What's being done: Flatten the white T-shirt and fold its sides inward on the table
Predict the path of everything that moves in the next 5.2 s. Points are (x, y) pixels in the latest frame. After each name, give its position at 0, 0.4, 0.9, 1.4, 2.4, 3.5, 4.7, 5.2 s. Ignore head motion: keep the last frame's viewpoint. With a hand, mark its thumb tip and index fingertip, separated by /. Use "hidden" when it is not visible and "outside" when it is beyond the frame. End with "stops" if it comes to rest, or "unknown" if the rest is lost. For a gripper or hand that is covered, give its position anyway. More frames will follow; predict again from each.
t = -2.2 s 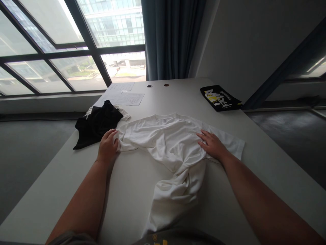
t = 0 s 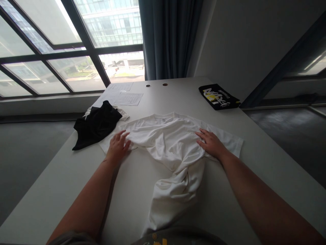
white T-shirt: (172, 154) (172, 155) (172, 155) (172, 155) (172, 155) (169, 152) (170, 147) (172, 148)
left hand: (129, 141)/(129, 133) (135, 144)/(137, 138) (135, 145)/(136, 137) (133, 145)/(131, 136) (138, 146)/(141, 146) (143, 139)/(142, 136) (159, 119)/(153, 114) (156, 120)/(153, 116)
right hand: (198, 140)/(195, 133) (197, 140)/(195, 139) (201, 141)/(200, 142) (203, 141)/(204, 142) (200, 141)/(200, 141) (192, 133)/(191, 131) (204, 129)/(206, 123) (216, 128)/(219, 122)

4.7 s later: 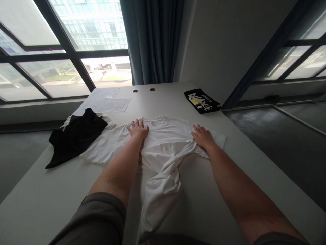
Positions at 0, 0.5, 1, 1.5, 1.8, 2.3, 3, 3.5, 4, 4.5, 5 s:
white T-shirt: (160, 153) (162, 154) (163, 154) (163, 154) (170, 154) stops
left hand: (148, 126)/(142, 121) (145, 127)/(141, 122) (140, 130)/(137, 124) (110, 149)/(110, 142) (114, 155)/(112, 149) (102, 155)/(92, 150) (94, 151)/(94, 149) (94, 154)/(89, 147) (96, 152)/(90, 145) (93, 152)/(90, 147) (97, 158)/(96, 155)
right hand: (191, 133)/(193, 127) (203, 131)/(204, 126) (203, 131)/(205, 126) (204, 132)/(206, 126) (211, 131)/(212, 126) (220, 132)/(219, 130) (221, 131)/(220, 130) stops

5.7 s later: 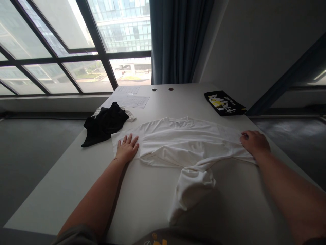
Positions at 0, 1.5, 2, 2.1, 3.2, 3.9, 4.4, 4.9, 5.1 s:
left hand: (137, 144)/(137, 137) (157, 128)/(153, 122) (165, 141)/(166, 134) (165, 142)/(165, 134) (167, 155)/(170, 153) (140, 156)/(141, 157) (134, 155)/(133, 156) (141, 153)/(139, 155) (151, 146)/(151, 146)
right hand: (243, 137)/(242, 134) (207, 134)/(209, 128) (204, 146)/(200, 138) (206, 145)/(206, 137) (203, 162)/(196, 157) (225, 157)/(226, 164) (228, 166)/(236, 176) (232, 172)/(244, 181) (224, 168)/(230, 172)

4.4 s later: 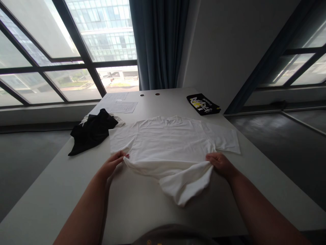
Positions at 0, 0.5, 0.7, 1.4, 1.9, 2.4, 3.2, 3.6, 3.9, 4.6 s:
left hand: (124, 157)/(123, 158) (130, 154)/(129, 156) (140, 147)/(140, 147) (148, 127)/(144, 122) (146, 127)/(143, 123) (140, 130)/(137, 127) (116, 147)/(112, 143) stops
right hand: (206, 156)/(214, 164) (210, 161)/(220, 168) (204, 159)/(210, 162) (190, 125)/(194, 121) (208, 130)/(209, 126) (226, 137)/(232, 136) (231, 136)/(229, 134) (224, 131)/(221, 126) (200, 129)/(197, 122) (184, 136)/(183, 129)

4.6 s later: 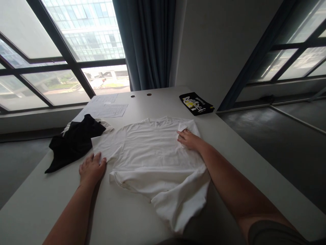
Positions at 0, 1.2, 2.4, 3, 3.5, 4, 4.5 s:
white T-shirt: (159, 160) (158, 162) (160, 163) (165, 162) stops
left hand: (103, 158)/(99, 154) (104, 159)/(101, 153) (112, 141)/(113, 134) (139, 148)/(136, 140) (139, 142)/(134, 136) (140, 131)/(136, 126) (137, 127)/(133, 123)
right hand: (178, 140)/(177, 132) (174, 139)/(174, 131) (183, 148)/(179, 143) (183, 149)/(179, 144) (182, 150)/(178, 144) (182, 151)/(178, 143) (182, 141)/(181, 134)

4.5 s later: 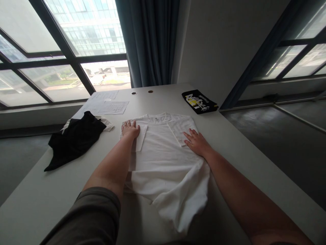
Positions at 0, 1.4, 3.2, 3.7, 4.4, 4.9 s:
white T-shirt: (166, 161) (160, 153) (160, 168) (160, 169) (159, 185) (161, 177)
left hand: (138, 125)/(134, 121) (116, 159)/(113, 151) (102, 185)/(104, 182) (124, 212)/(129, 194) (109, 232)/(118, 205) (130, 148)/(127, 138)
right hand: (185, 140)/(183, 132) (181, 152)/(177, 152) (221, 190)/(215, 192) (205, 193)/(197, 173) (236, 209)/(228, 200) (191, 151)/(189, 142)

